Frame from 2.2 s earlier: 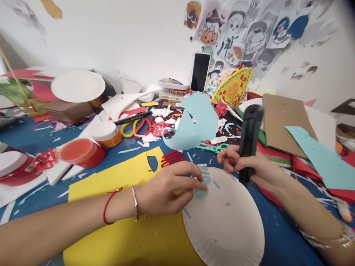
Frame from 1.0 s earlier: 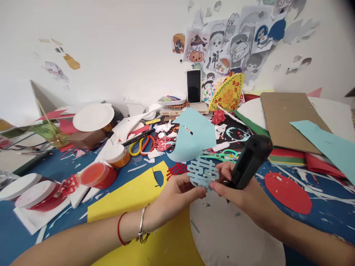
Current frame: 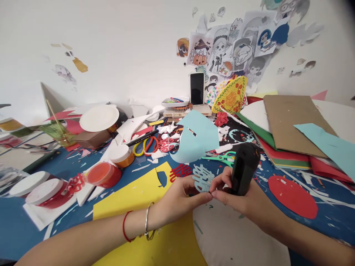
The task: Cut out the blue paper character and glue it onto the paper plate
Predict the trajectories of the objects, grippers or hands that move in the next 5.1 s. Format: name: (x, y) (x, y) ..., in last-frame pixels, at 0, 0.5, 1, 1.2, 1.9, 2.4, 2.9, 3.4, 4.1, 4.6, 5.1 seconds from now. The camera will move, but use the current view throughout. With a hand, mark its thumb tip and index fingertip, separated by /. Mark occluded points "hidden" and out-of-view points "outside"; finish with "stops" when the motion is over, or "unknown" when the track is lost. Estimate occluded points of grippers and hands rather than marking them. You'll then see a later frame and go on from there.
light blue paper character cutout: (203, 180) (204, 182) (205, 178) (207, 180) (216, 193) (208, 172) (213, 178) (227, 210) (225, 201) stops
black utility knife: (243, 170) (247, 172) (249, 187) (248, 189) (262, 177) (241, 152) (240, 155) (227, 191) (305, 172) (272, 183) (270, 188)
left hand: (216, 197)/(206, 202) (217, 211)/(209, 199) (210, 198)/(210, 202) (209, 200)/(211, 203) (204, 206)/(204, 211) (203, 183)/(200, 198) (206, 186)/(201, 205) (202, 205)/(215, 213) (202, 210)/(222, 210) (206, 209)/(217, 213) (209, 217)/(220, 219)
right hand: (214, 192)/(230, 191) (214, 194)/(232, 191) (212, 197)/(229, 200) (211, 198)/(221, 204) (221, 176)/(237, 186) (222, 164)/(232, 169) (224, 182)/(241, 176) (234, 199)/(240, 195) (249, 172)/(274, 181) (260, 202)/(235, 200) (240, 206)/(238, 201)

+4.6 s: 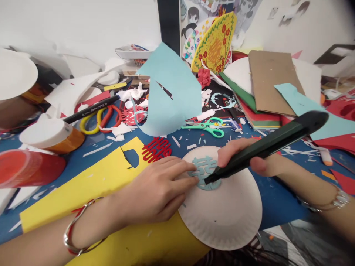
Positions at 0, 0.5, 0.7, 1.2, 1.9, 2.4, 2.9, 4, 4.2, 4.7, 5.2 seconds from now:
light blue paper character cutout: (205, 172) (204, 173) (204, 173) (204, 173) (210, 176) (210, 178) (208, 176) (221, 115) (226, 94) (233, 99) (233, 101)
black utility knife: (268, 146) (260, 151) (262, 151) (268, 154) (230, 114) (238, 120) (250, 127) stops
green scissors: (205, 126) (205, 126) (205, 126) (205, 126) (205, 126) (204, 126) (232, 100) (284, 104) (265, 142) hidden (272, 149)
left hand: (188, 186)/(199, 186) (191, 192)/(202, 190) (192, 190)/(202, 189) (191, 189)/(201, 188) (198, 175)/(203, 173) (202, 166)/(205, 157) (205, 157)/(204, 159) unknown
right hand: (254, 172)/(219, 170) (222, 174)/(221, 169) (222, 174)/(221, 170) (222, 177)/(222, 176) (230, 121)/(241, 119) (208, 130)/(208, 124) (230, 115)/(229, 102) (238, 133)/(219, 123) (243, 160)/(212, 157) (247, 170)/(221, 167) (244, 170)/(223, 168)

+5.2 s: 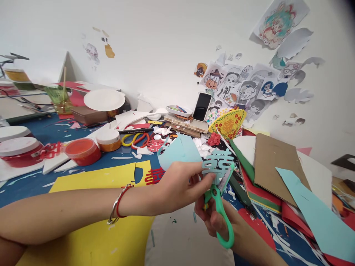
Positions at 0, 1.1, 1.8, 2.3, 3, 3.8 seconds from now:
right hand: (209, 213)/(202, 216) (211, 214)/(202, 218) (206, 213)/(204, 219) (204, 211)/(204, 218) (202, 209)/(207, 215) (212, 222)/(199, 224)

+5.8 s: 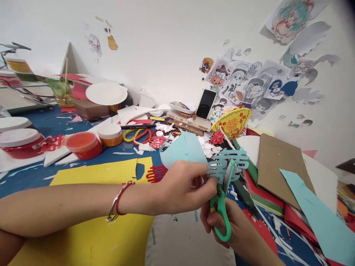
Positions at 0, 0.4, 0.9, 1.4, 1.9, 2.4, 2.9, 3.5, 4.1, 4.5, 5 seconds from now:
light blue paper character cutout: (227, 164) (227, 164) (228, 163) (230, 167) (232, 168) (234, 171) (236, 172) (239, 182) (237, 183) stops
left hand: (209, 181)/(205, 193) (208, 181)/(203, 192) (211, 176)/(202, 192) (213, 178)/(199, 192) (214, 175)/(205, 192) (213, 175)/(201, 187) (217, 178)/(204, 188) (213, 179)/(201, 185) (214, 177)/(205, 186) (213, 177)/(205, 186) (213, 178)/(205, 188)
right hand: (205, 212)/(205, 219) (205, 212)/(207, 221) (204, 210)/(206, 219) (206, 213)/(205, 219) (205, 213)/(205, 219) (204, 213)/(204, 218) (207, 212)/(206, 217) (204, 216)/(204, 219) (196, 213)/(204, 220) stops

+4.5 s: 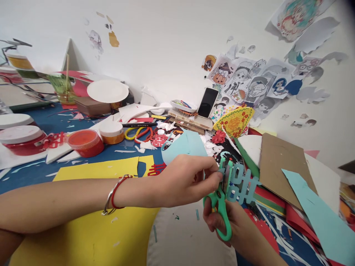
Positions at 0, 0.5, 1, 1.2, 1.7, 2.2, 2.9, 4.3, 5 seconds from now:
light blue paper character cutout: (239, 183) (239, 182) (238, 181) (240, 181) (235, 175) (234, 172) (232, 172) (225, 171) (222, 175)
left hand: (216, 176)/(208, 185) (216, 177)/(207, 187) (216, 181)/(207, 192) (216, 181)/(204, 192) (219, 175)/(211, 184) (213, 176)/(203, 184) (214, 176)/(204, 185) (219, 180)/(211, 190) (214, 185)/(208, 197)
right hand: (199, 215)/(206, 221) (198, 214)/(206, 220) (199, 216)/(206, 219) (202, 214)/(208, 217) (201, 214)/(205, 217) (209, 215)/(206, 217) (199, 215)/(206, 218) (211, 215)/(208, 220) (209, 213)/(210, 222)

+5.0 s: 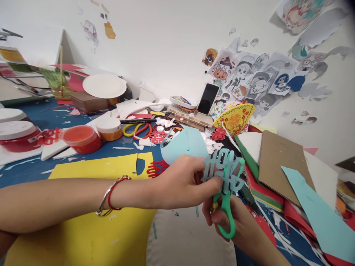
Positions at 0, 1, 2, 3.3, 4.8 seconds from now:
light blue paper character cutout: (223, 172) (219, 173) (218, 175) (222, 190) (235, 194)
left hand: (215, 183)/(208, 195) (220, 169)/(208, 179) (217, 171)/(207, 183) (218, 183)/(210, 192) (216, 180)/(208, 189)
right hand: (210, 211)/(210, 219) (197, 216)/(206, 218) (200, 216)/(206, 219) (198, 213)/(210, 219) (199, 212)/(205, 222)

